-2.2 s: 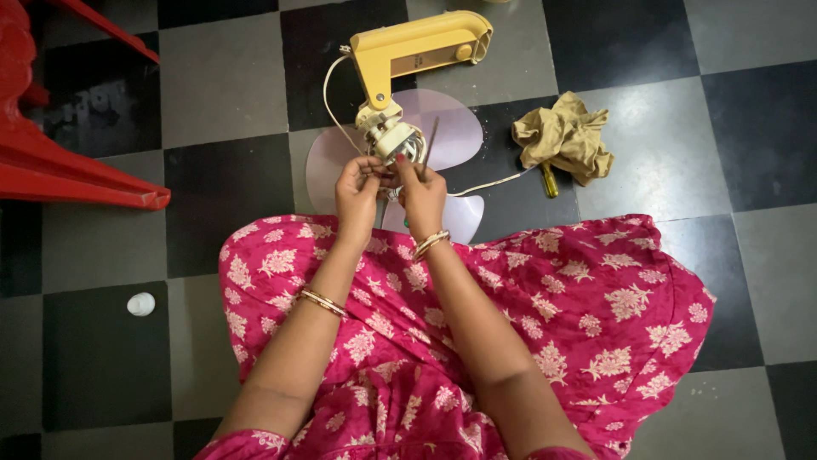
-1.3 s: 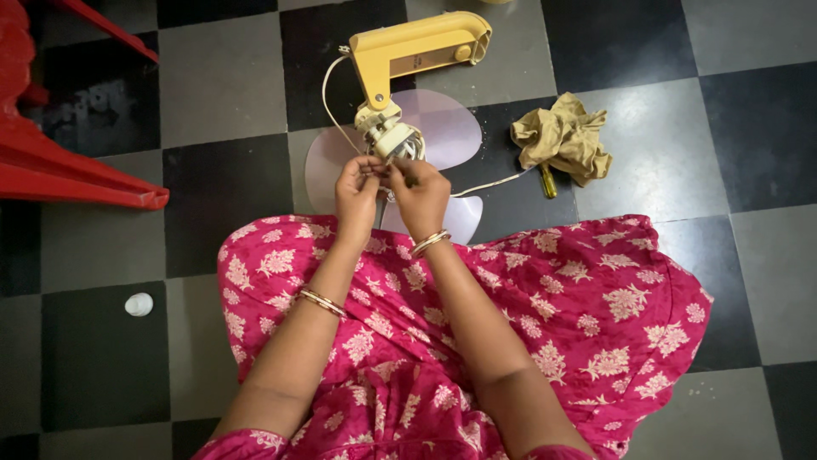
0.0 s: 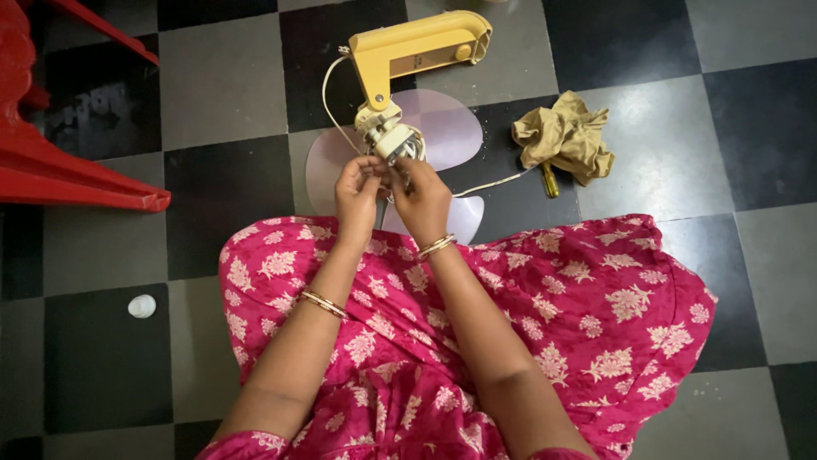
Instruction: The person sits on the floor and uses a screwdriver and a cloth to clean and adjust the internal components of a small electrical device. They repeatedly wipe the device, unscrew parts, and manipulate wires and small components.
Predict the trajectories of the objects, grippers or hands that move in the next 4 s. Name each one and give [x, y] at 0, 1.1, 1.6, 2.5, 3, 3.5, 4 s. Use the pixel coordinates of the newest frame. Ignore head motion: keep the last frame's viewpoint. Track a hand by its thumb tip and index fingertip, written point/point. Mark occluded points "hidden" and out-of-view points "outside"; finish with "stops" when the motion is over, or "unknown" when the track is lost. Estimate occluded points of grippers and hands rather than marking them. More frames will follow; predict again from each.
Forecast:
green-handled screwdriver: hidden hidden [424, 177] [403, 186] [390, 192] [432, 170] hidden

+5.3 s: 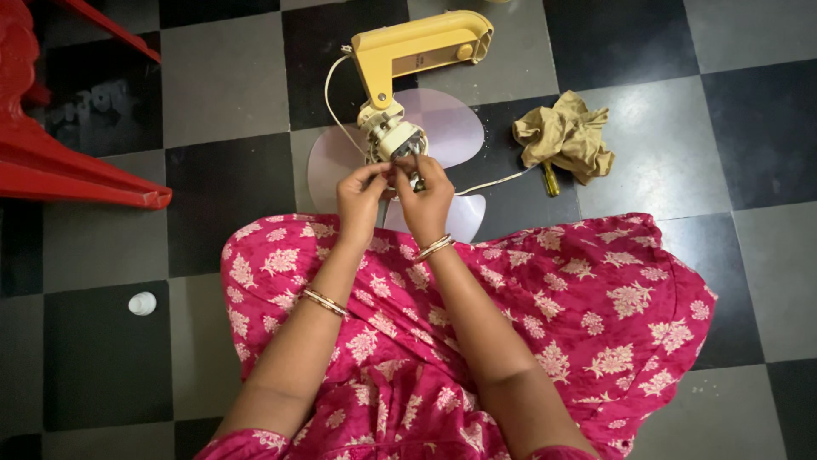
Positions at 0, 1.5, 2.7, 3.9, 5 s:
green-handled screwdriver: [416, 172] [436, 167] [568, 182] [614, 164] [614, 164]
crumpled tan cloth: [563, 137] [563, 137] [563, 137] [563, 137] [555, 86]
left hand: [382, 175]/[389, 165] [380, 174]/[389, 162] [374, 167]/[379, 159] [387, 155]/[388, 167] [393, 159]/[397, 160]
right hand: [400, 169]/[403, 161] [403, 163]/[407, 160] [536, 183]/[545, 181] [613, 120]/[615, 111] [560, 101]/[562, 89]

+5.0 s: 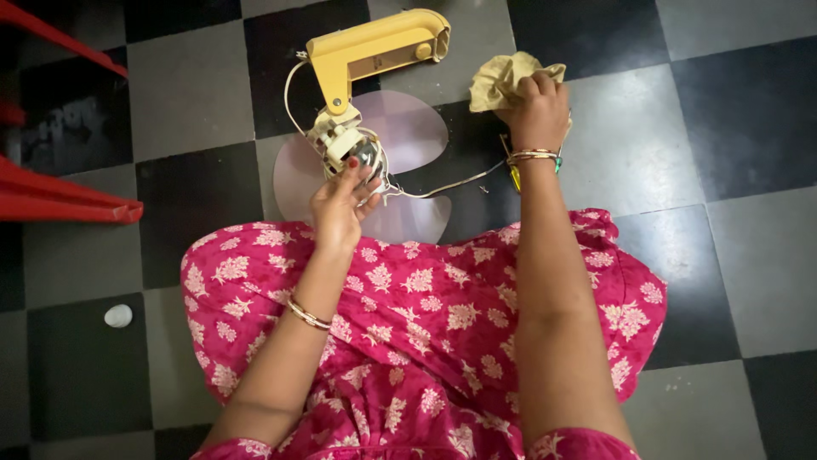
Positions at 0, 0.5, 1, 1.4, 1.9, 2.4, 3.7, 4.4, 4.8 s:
crumpled tan cloth: [513, 86] [498, 69] [435, 151] [399, 204] [378, 205] [445, 173] [369, 156] [376, 199] [367, 208]
yellow fan with exposed motor and lilac blades: [347, 141] [346, 140] [346, 144] [349, 145] [349, 146] [365, 136] [351, 142] [359, 148] [359, 148]
small black gear cover: [361, 153] [361, 153] [361, 153] [361, 153] [360, 171] [439, 131] stops
left hand: [352, 167]/[358, 167] [353, 169]/[357, 170] [343, 166]/[320, 146] [348, 168]/[314, 143] [348, 176]/[340, 168] [282, 160]/[279, 150] [338, 169]/[343, 142] [368, 201]/[370, 180] [356, 222]/[366, 212]
right hand: [520, 100]/[521, 88] [518, 80]/[517, 60] [442, 130]/[443, 123] [377, 168]/[391, 155] [378, 175]/[381, 169] [453, 145]/[454, 145] [372, 174]/[379, 150] [382, 192]/[390, 179] [366, 225]/[360, 205]

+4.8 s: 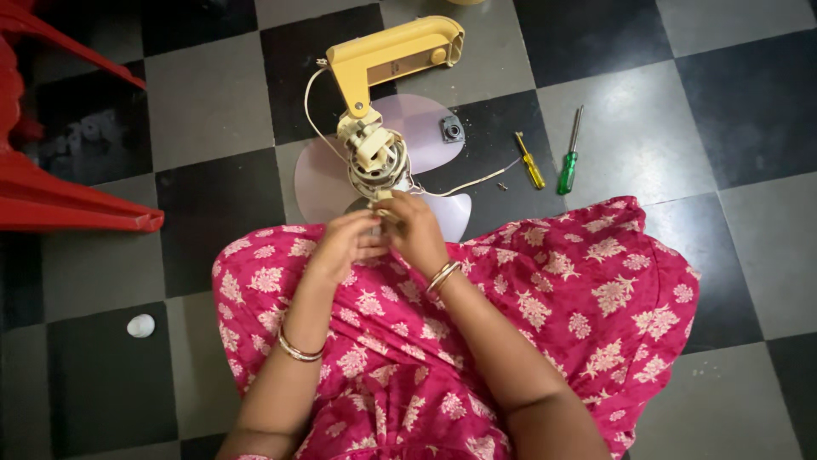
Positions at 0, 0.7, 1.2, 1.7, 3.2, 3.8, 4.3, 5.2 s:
crumpled tan cloth: [383, 204] [400, 159] [398, 189] [404, 186] [389, 198] [397, 192] [404, 193] [416, 133]
left hand: [370, 220]/[379, 210] [342, 183]/[346, 171] [346, 180]/[350, 167] [349, 177]/[345, 157] [339, 177]/[341, 134] [338, 175]/[325, 130] [336, 179]/[317, 130] [359, 192]/[362, 155]
right hand: [381, 221]/[375, 202] [395, 160]/[401, 155] [396, 159]/[397, 159] [408, 152]/[393, 155] [397, 156]/[387, 166] [394, 159]/[401, 156] [407, 164]/[389, 165] [419, 131]/[431, 120]

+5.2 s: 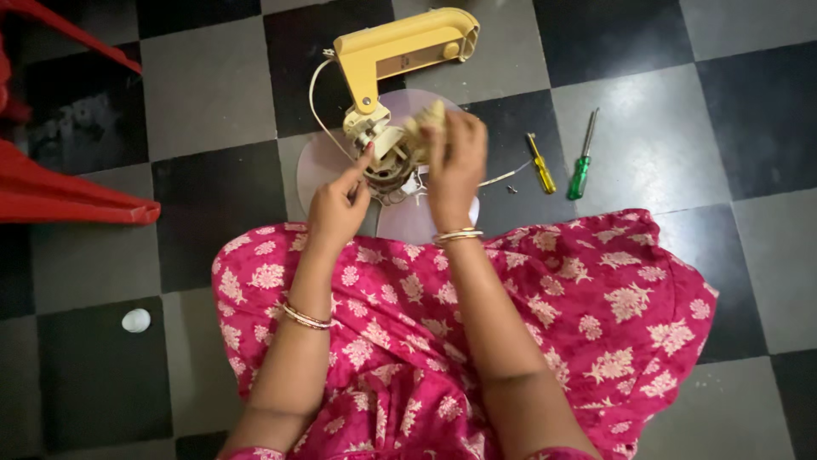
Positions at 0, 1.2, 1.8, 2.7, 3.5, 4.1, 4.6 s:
crumpled tan cloth: [426, 130] [401, 155] [400, 151] [420, 175] [381, 220] [640, 127] [652, 123]
left hand: [364, 188]/[369, 150] [367, 184]/[372, 147] [366, 184]/[369, 142] [364, 185]/[365, 140] [368, 183]/[369, 152] [391, 197]/[397, 182] [400, 196]/[409, 180]
right hand: [430, 128]/[442, 117] [414, 153]/[406, 130] [389, 184]/[380, 158] [429, 163]/[418, 147] [383, 216]/[376, 207] [637, 115]/[646, 112] [556, 129]/[567, 126]

